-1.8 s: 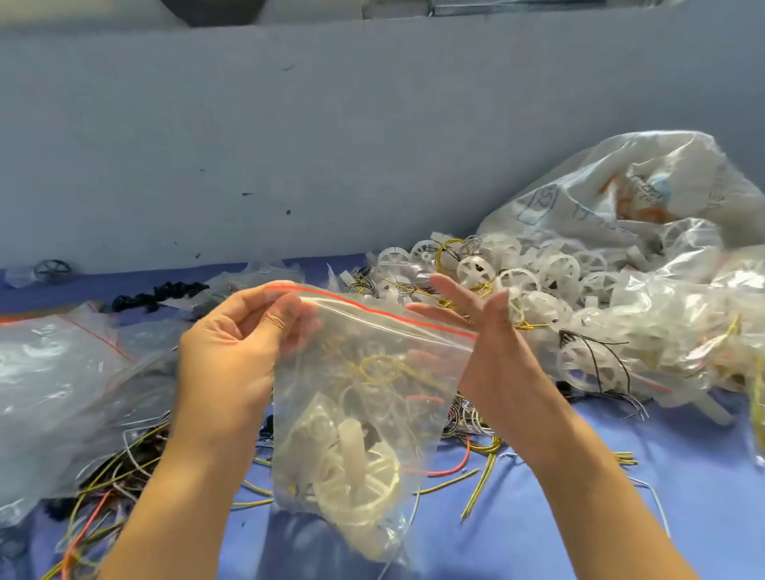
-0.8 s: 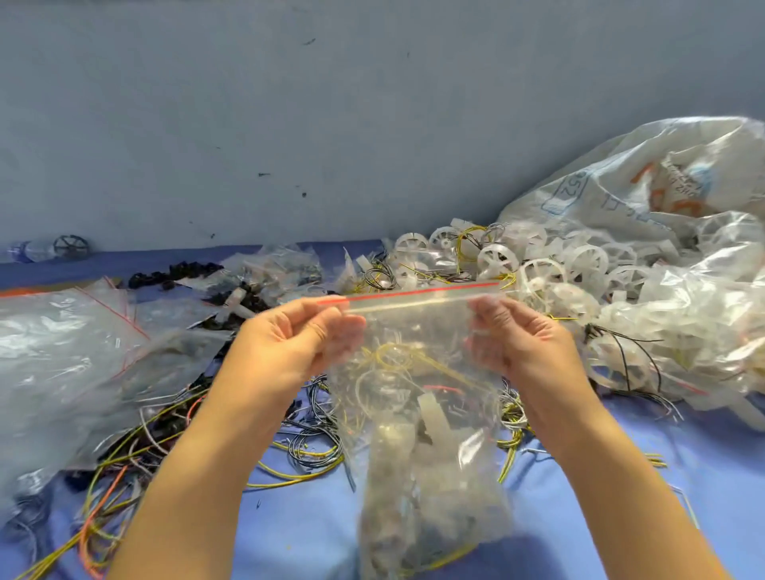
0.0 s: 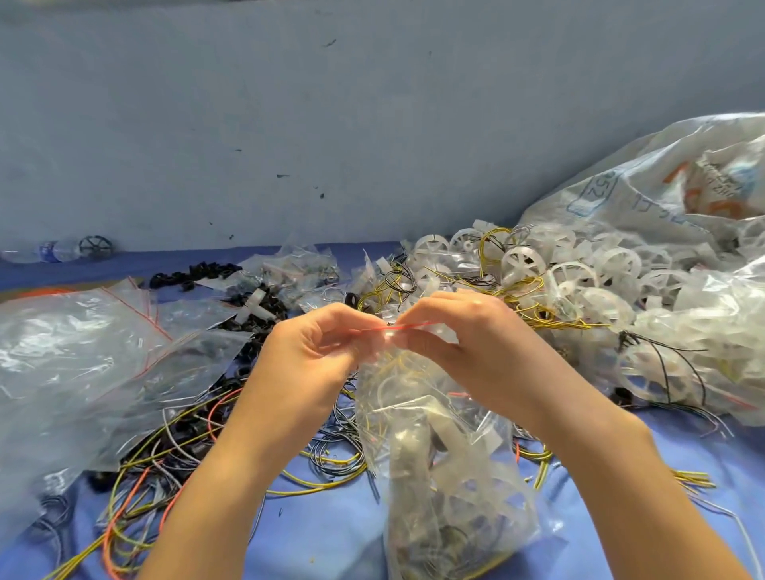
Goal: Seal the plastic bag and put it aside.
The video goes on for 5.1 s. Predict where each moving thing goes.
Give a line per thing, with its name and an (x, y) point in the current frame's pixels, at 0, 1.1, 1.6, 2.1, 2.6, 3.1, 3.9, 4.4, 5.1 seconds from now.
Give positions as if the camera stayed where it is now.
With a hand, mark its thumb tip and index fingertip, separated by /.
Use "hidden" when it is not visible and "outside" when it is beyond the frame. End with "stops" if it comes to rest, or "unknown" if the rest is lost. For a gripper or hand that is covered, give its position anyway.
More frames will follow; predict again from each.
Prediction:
clear zip bag filled with white plastic parts: (436, 454) (428, 433) (441, 433) (443, 432) (441, 423) (454, 407) (453, 432) (450, 432) (465, 431)
left hand: (381, 340)/(389, 332) (341, 319)/(348, 316) (418, 313)/(407, 283) (441, 294)/(443, 296) (403, 307)/(409, 315) (357, 311)/(369, 312) (415, 306)/(428, 292) (421, 293)/(438, 283) (425, 288)/(444, 288)
right hand: (394, 337)/(390, 330) (478, 315)/(470, 310) (458, 294)/(443, 287) (429, 290)/(424, 285) (453, 277)/(449, 279) (530, 261)/(505, 258) (416, 312)/(411, 324) (428, 300)/(415, 305) (443, 304)/(451, 332)

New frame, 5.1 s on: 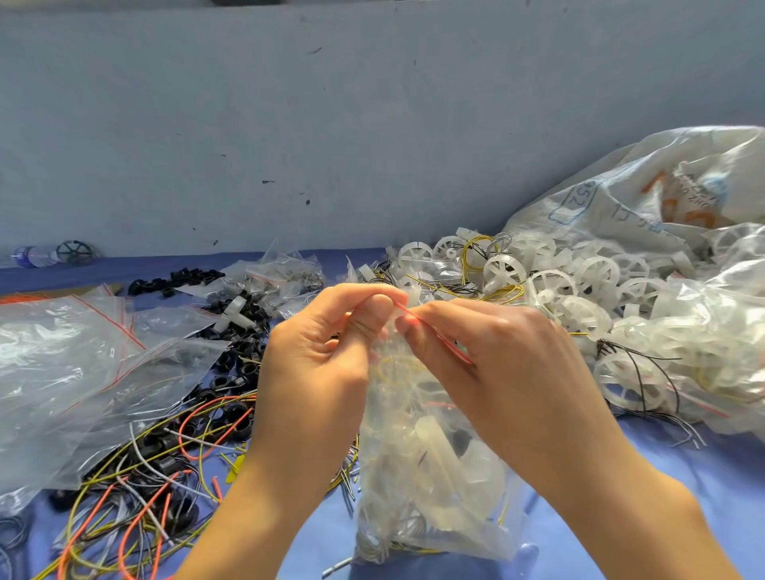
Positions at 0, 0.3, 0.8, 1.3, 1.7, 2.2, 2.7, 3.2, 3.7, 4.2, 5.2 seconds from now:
clear zip bag filled with white plastic parts: (424, 448) (418, 429) (379, 397) (524, 409) (737, 385) outside outside hidden hidden hidden hidden
new clear zip bag with red strip: hidden hidden hidden hidden hidden hidden hidden hidden outside outside (252, 259)
left hand: (388, 300)/(410, 300) (340, 283)/(367, 288) (278, 258)/(305, 264) (396, 227)/(394, 241) (623, 183)/(661, 199) outside outside/(764, 298) (369, 348)/(358, 359) (59, 403)/(87, 397) (14, 395)/(20, 369) (222, 280)/(232, 267)
right hand: (408, 315)/(418, 344) (425, 315)/(425, 338) (465, 304)/(450, 313) (637, 316)/(634, 308) outside outside outside (399, 323)/(402, 312) (225, 434)/(220, 404) (285, 407)/(273, 380) (330, 308)/(315, 339)

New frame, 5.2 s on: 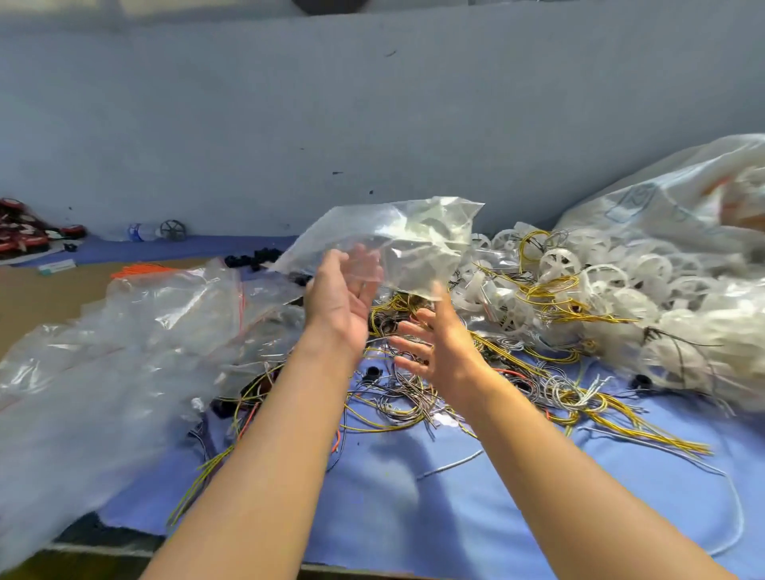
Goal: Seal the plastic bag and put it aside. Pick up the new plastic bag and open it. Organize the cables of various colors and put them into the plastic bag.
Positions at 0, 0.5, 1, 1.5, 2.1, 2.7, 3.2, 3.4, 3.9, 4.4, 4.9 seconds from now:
new clear zip bag with red strip: (388, 243) (528, 394) (568, 418) (611, 456) (606, 481) (585, 450) stops
looped white cable bundle: hidden hidden hidden hidden hidden hidden hidden (451, 363) (463, 345) (475, 340) (485, 329)
left hand: (354, 257)/(364, 248) (518, 419)/(534, 450) (553, 440)/(548, 411) (580, 449)/(577, 436) (560, 454)/(547, 409) (442, 367)/(446, 363) (426, 357)/(432, 345) (430, 357)/(443, 343) (447, 337)/(454, 325) (474, 342)/(478, 326) (459, 325)/(475, 340)
right hand: (430, 283)/(410, 308) (584, 379)/(575, 389) (610, 367)/(610, 384) (655, 396)/(647, 418) (627, 433)/(625, 396) (512, 376)/(498, 359) (471, 362)/(473, 354) (464, 359)/(465, 348) (474, 336)/(468, 333) (485, 342)/(479, 341) (505, 343)/(504, 359)

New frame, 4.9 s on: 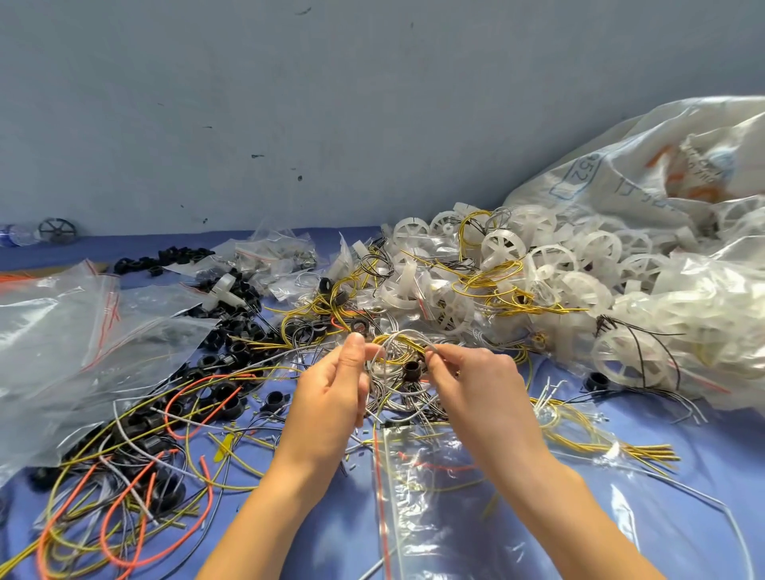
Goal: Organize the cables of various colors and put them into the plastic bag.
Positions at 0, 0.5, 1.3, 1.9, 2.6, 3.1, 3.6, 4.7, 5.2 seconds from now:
new clear zip bag with red strip: (514, 508) (514, 508) (514, 508) (514, 508) (514, 508) (514, 508) (514, 508) (529, 565) (534, 551)
coiled yellow cable bundle: (400, 349) (400, 349) (400, 349) (405, 344) (407, 333) (409, 322) (411, 339) (347, 484) (363, 512)
looped white cable bundle: (400, 336) (398, 332) (261, 335) (249, 349) stops
left hand: (363, 335)/(389, 352) (378, 362)/(391, 358) (256, 321)/(254, 323) (385, 330)/(379, 327) (373, 338)/(381, 327) (387, 319)/(405, 328) (379, 374)/(401, 373) (288, 478)/(320, 466) (303, 492)/(334, 484)
right hand: (430, 351)/(432, 372) (425, 350)/(422, 373) (417, 315)/(421, 287) (449, 322)/(437, 307) (449, 322)/(432, 312) (389, 354)/(379, 360) (392, 350)/(385, 363) (413, 472)/(364, 464) (414, 466)/(385, 463)

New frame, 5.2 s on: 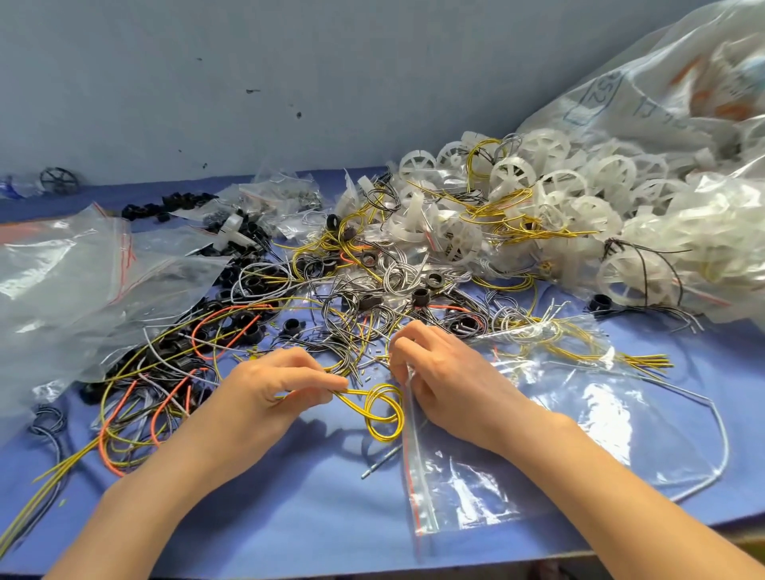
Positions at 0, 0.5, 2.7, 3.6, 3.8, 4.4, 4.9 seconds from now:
new clear zip bag with red strip: (532, 431) (530, 433) (487, 391) (475, 402) stops
coiled yellow cable bundle: (379, 410) (388, 417) (488, 365) (571, 368) stops
coiled white cable bundle: (400, 277) (400, 277) (400, 277) (400, 277) (400, 260) (423, 238) (409, 258)
left hand: (324, 394)/(352, 387) (338, 401)/(363, 395) (442, 342)/(457, 343) (389, 269)/(383, 270) (379, 254)/(380, 253) (364, 274)/(360, 251) (388, 255)/(398, 239)
right hand: (424, 375)/(397, 373) (421, 373)/(388, 374) (507, 305)/(486, 296) (493, 278)/(475, 262) (474, 279)/(471, 241) (455, 253)/(449, 256) (431, 268)/(419, 268)

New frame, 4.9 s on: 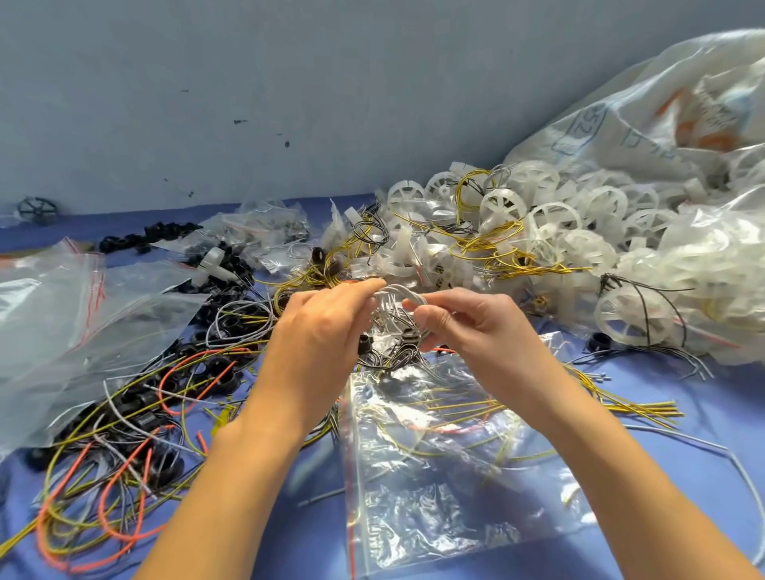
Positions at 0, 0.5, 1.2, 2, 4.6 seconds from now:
new clear zip bag with red strip: (466, 454) (466, 454) (466, 454) (490, 449) (451, 471)
coiled white cable bundle: (394, 305) (375, 312) (410, 285) (302, 411) (558, 422)
left hand: (372, 301)/(383, 282) (319, 291)/(328, 286) (408, 322)/(436, 320) (266, 415)/(290, 411) (462, 433)/(460, 458)
right hand: (418, 315)/(406, 314) (416, 352)/(408, 359) (412, 313)/(391, 305) (366, 412)/(348, 425) (475, 335)/(456, 308)

